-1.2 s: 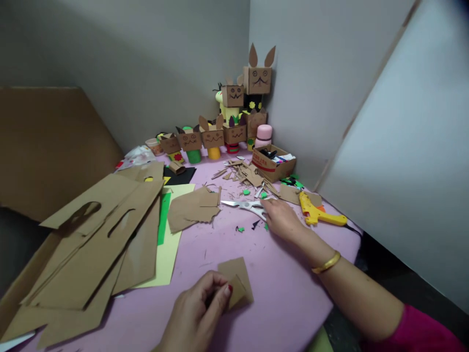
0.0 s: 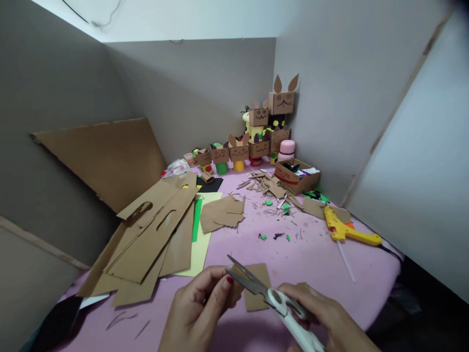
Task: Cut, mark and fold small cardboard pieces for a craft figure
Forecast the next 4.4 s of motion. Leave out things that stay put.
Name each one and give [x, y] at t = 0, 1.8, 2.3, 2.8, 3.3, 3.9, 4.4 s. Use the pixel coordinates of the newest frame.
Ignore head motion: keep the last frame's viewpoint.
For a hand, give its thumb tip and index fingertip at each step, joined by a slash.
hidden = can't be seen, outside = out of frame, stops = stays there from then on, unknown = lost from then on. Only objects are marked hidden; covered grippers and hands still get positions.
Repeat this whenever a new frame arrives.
white-handled scissors: [276, 301] [278, 306] [277, 307] [277, 304] [284, 253] [289, 219] [292, 219]
long cardboard strip: [236, 287] [242, 297] [247, 306] [247, 306] [248, 306] [248, 290] [266, 297]
left hand: [233, 277]/[240, 290] [237, 289]/[243, 307] [246, 296]/[254, 317] unknown

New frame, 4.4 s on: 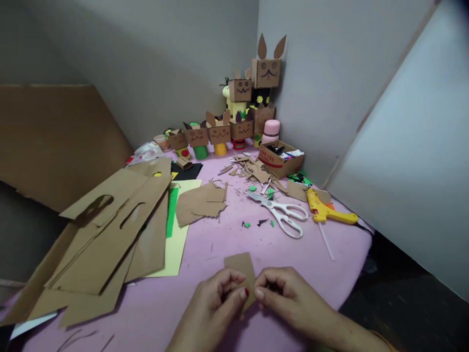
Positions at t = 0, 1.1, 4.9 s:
white-handled scissors: [276, 207] [253, 269] hidden
long cardboard strip: [248, 295] outside [203, 311]
left hand: [250, 286]/[248, 292] [174, 309]/[187, 300] [219, 314]/[223, 345]
right hand: [256, 285]/[256, 299] [260, 307]/[247, 266] unknown

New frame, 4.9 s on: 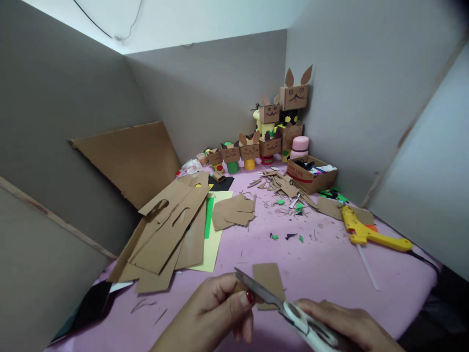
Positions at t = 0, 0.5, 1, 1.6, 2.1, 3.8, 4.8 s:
long cardboard strip: [241, 287] [247, 285] [247, 280] [195, 299] [207, 331] [238, 278] [217, 311]
small cardboard square: [269, 283] [269, 283] [269, 283] [269, 283] [269, 283] [296, 246] [273, 275]
left hand: [254, 291]/[256, 319] [256, 290]/[254, 314] [255, 281]/[252, 304] [250, 288]/[259, 292] [274, 317]/[277, 328] [231, 286]/[235, 273] [275, 308]/[282, 319]

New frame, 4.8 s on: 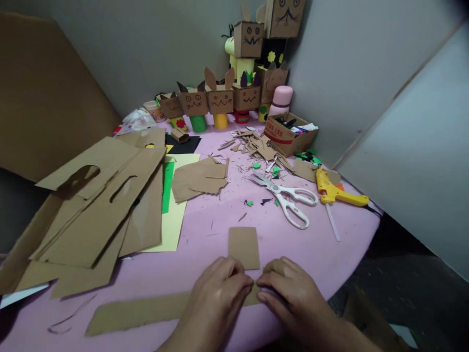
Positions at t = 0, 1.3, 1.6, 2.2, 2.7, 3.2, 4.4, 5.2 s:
long cardboard strip: [176, 305] [178, 287] [179, 288] [181, 288] [181, 288] [170, 290] [181, 288] [184, 302]
left hand: [247, 283]/[253, 290] [242, 284]/[246, 279] [243, 285]/[247, 280] [244, 285]/[249, 284] [248, 283]/[252, 285] [228, 279]/[241, 261] [235, 283]/[248, 271] [248, 292]/[251, 274]
right hand: [262, 287]/[255, 290] [263, 286]/[258, 262] [265, 287]/[261, 264] [263, 286]/[260, 268] [264, 285]/[258, 264] [265, 284]/[258, 270] [267, 284]/[259, 271] [264, 248]/[244, 236]

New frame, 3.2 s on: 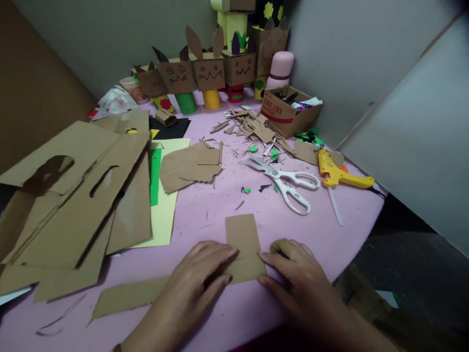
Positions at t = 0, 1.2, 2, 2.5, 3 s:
long cardboard strip: [161, 289] [174, 285] [177, 301] stops
left hand: [225, 272]/[238, 253] [233, 274]/[245, 261] [247, 283]/[249, 265] [249, 286]/[251, 264] [249, 284]/[249, 258]
right hand: [264, 274]/[257, 259] [267, 274]/[258, 261] [262, 237]/[241, 226] [270, 250]/[275, 259] [271, 250]/[274, 262]

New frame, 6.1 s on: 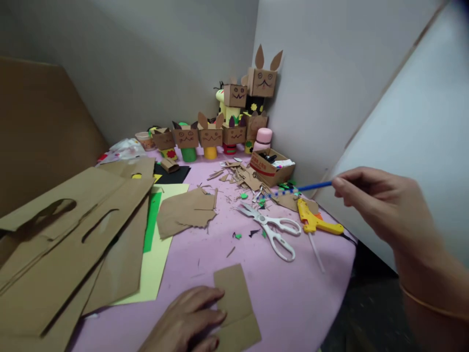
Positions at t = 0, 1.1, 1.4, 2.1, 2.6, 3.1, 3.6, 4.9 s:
blue dotted pencil: [300, 189] outside outside outside outside outside outside [263, 314]
left hand: [210, 335]/[225, 315] [221, 338]/[232, 323] [221, 340]/[232, 325] [221, 340]/[232, 325] [221, 340]/[231, 324] [221, 340]/[232, 325] [221, 340]/[232, 323] [220, 347]/[230, 299]
right hand: [335, 181]/[334, 186] [245, 344]/outside [242, 345]/outside [241, 340]/outside [242, 345]/outside [243, 346]/outside outside [244, 313]/[239, 290]

